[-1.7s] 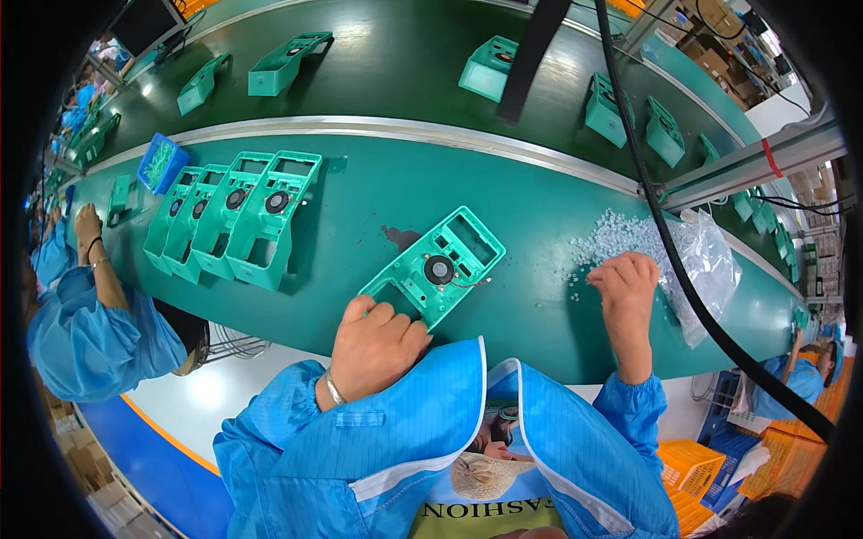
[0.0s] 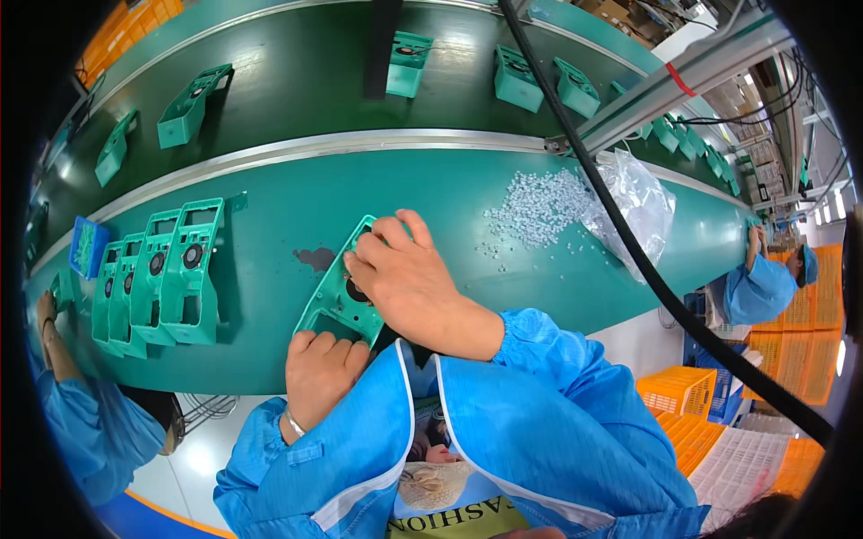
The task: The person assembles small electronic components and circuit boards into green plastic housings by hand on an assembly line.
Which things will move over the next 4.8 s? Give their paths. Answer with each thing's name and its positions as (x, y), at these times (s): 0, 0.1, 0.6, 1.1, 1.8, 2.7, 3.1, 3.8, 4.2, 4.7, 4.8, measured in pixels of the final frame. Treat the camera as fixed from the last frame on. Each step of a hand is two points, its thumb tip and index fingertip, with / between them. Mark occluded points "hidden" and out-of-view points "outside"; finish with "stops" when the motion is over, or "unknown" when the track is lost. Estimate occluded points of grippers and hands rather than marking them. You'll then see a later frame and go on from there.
green plastic housing with black fan: (345, 290) (351, 288) (358, 287) (356, 288) (342, 292) (336, 301) (336, 302) (309, 213) (322, 57) (346, 61) (346, 61)
left hand: (363, 364)/(355, 362) (365, 359)/(357, 361) (364, 360)/(354, 363) (362, 362)/(353, 361) (340, 358)/(332, 352) (331, 356)/(330, 355) (330, 355)/(328, 357) (323, 274)/(310, 275) (345, 87)/(329, 92) (196, 112)/(187, 113) (180, 124)/(169, 124)
right hand: (362, 281)/(351, 260) (370, 281)/(356, 263) (488, 241)/(492, 235) (489, 246)/(491, 241) (423, 274)/(420, 264) (385, 325)/(379, 318) (385, 320)/(375, 317) (432, 263)/(419, 246) (513, 270)/(509, 256) (523, 278)/(524, 268) (512, 282)/(512, 272)

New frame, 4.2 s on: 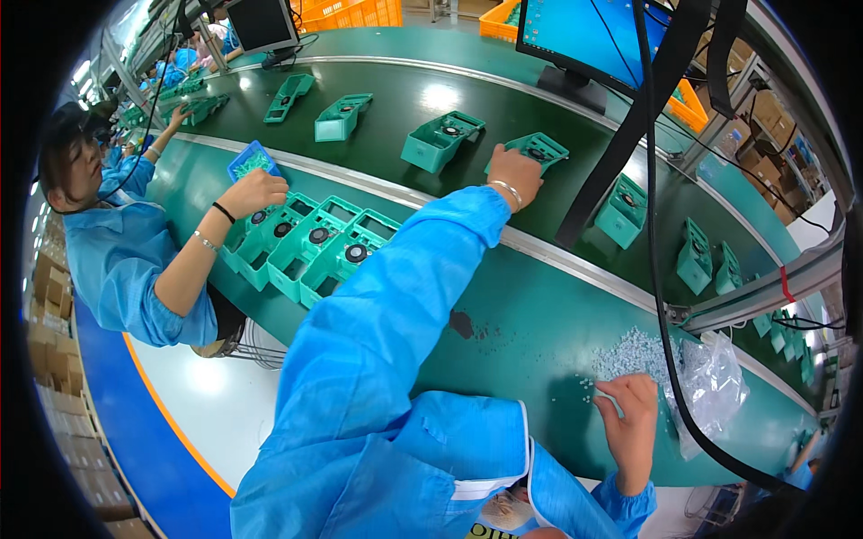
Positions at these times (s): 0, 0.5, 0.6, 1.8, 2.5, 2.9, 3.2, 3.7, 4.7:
green plastic housing with black fan: (531, 155) (555, 176) stops
green plastic housing with black fan: (442, 140) (442, 140) (442, 140) (463, 343) (463, 346) (469, 348) stops
left hand: (537, 185)/(523, 182) (410, 136)/(401, 130) (392, 135)/(382, 129) (432, 402)/(422, 395) (432, 404)/(425, 397) (437, 410)/(433, 403) (439, 411)/(434, 410) (442, 414)/(437, 414) (434, 410)/(431, 405)
right hand: (595, 404)/(598, 391) (598, 414)/(603, 406) (589, 412)/(593, 404) (606, 384)/(611, 383) (599, 381)/(603, 377) (605, 383)/(605, 377) (580, 373)/(583, 369) (493, 331)/(494, 329) (509, 353)/(509, 331)

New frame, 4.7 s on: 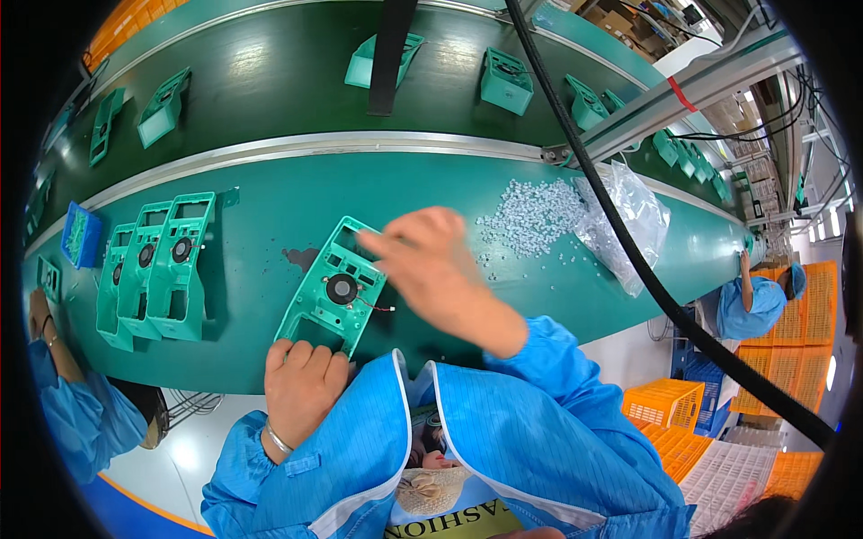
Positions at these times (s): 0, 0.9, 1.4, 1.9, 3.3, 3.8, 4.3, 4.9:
green plastic housing with black fan: (337, 291) (340, 289) (325, 296) (312, 302) (305, 300) (291, 58) (334, 58) (334, 58)
green plastic housing with black fan: (163, 106) (163, 106) (163, 106) (163, 106) (163, 106) (163, 106) (163, 106) (219, 77)
left hand: (344, 370)/(336, 367) (340, 372)/(328, 367) (325, 365)/(320, 357) (317, 363)/(315, 355) (316, 360)/(312, 356) (309, 99)/(296, 101) (219, 87)/(196, 80) (224, 104)/(211, 67)
right hand: (381, 269)/(367, 245) (513, 262)/(515, 258) (443, 284)/(440, 274) (371, 317)/(366, 311) (370, 303)/(363, 296) (492, 284)/(491, 273) (532, 274)/(539, 268) (513, 271)/(516, 264)

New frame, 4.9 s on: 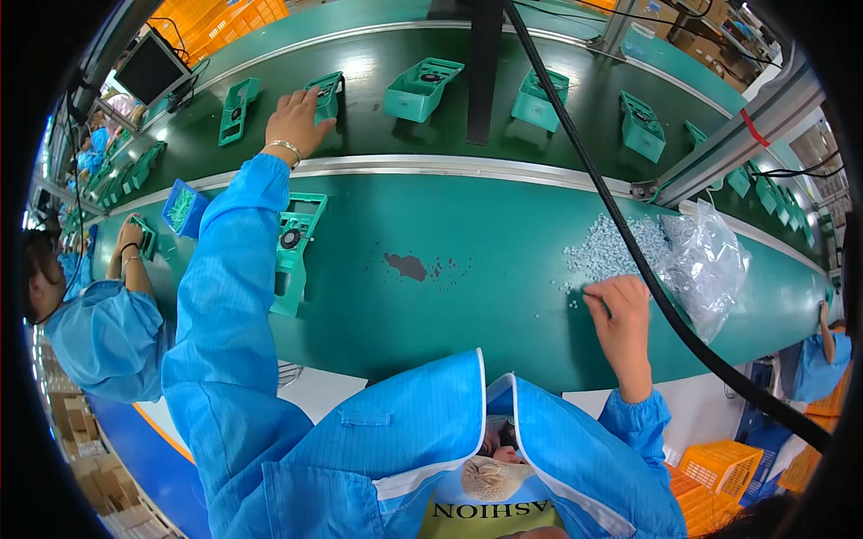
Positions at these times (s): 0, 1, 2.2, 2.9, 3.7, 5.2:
green plastic housing with black fan: (324, 98) (382, 245) (423, 312) (437, 264) (400, 302) (414, 316)
left hand: (329, 120)/(315, 86) (362, 341)/(344, 316) (410, 384)/(413, 379) (356, 272)/(382, 286) (374, 378)/(365, 362) (376, 389)/(383, 379)
right hand: (589, 300)/(592, 294) (574, 281)/(571, 280) (463, 304)/(457, 298) (586, 292)/(589, 288) (580, 289)/(583, 285) (586, 295)/(585, 291)

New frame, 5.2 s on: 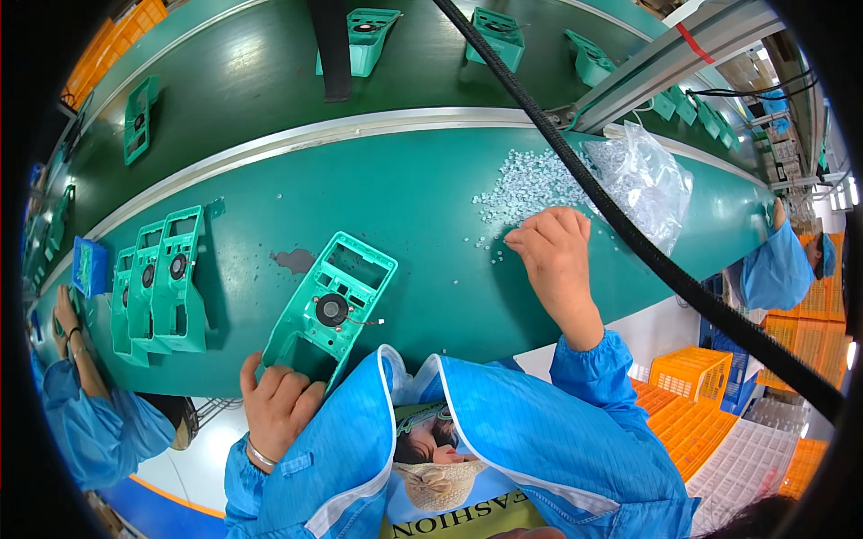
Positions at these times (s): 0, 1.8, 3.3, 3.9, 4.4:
green plastic housing with black fan: (329, 311) (356, 316) (354, 309) (347, 306) (343, 311)
left hand: (315, 399)/(317, 389) (362, 391)/(359, 388) (328, 383)/(326, 378) (323, 373)/(317, 369) (323, 373)/(315, 371)
right hand: (515, 245)/(513, 241) (365, 308)/(356, 291) (450, 266)/(447, 260) (381, 333)/(372, 326) (377, 327)/(372, 325)

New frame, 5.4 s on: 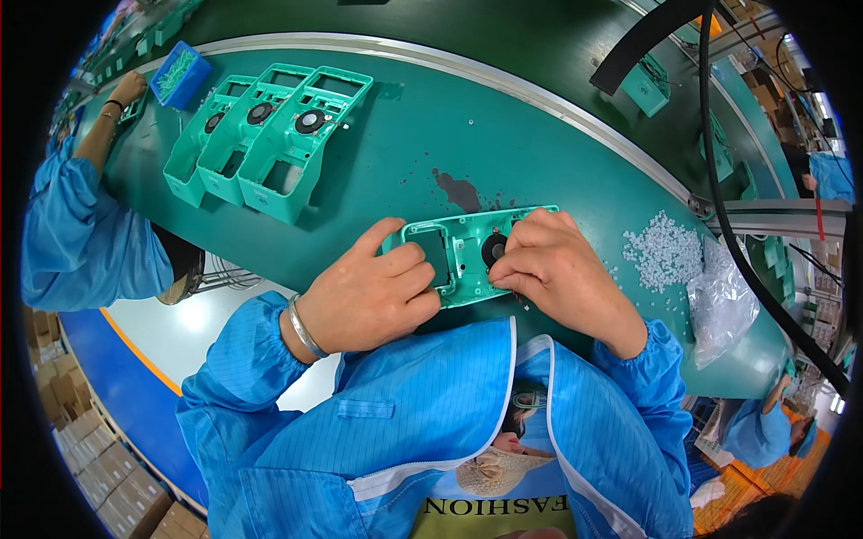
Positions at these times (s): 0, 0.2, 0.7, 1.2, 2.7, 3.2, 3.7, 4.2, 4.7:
green plastic housing with black fan: (475, 255) (475, 249) (509, 155) (571, 34) stops
green plastic housing with black fan: (303, 139) (303, 139) (303, 139) (303, 139) (467, 231) (469, 232) (480, 243) (475, 246) (463, 239)
left hand: (418, 304)/(409, 303) (418, 303)/(411, 301) (443, 234)/(437, 224) (544, 66)/(532, 38) (436, 312)/(440, 300) (437, 313)/(442, 301) (450, 320)/(457, 310) (457, 322)/(453, 323) (447, 325)/(456, 317)
right hand: (499, 287)/(500, 281) (498, 284)/(500, 280) (554, 262)/(558, 237) (587, 297)/(593, 280) (625, 247)/(630, 245) (631, 244)/(633, 244) (556, 227)/(562, 222) (495, 207)/(497, 201) (481, 237)/(472, 209)

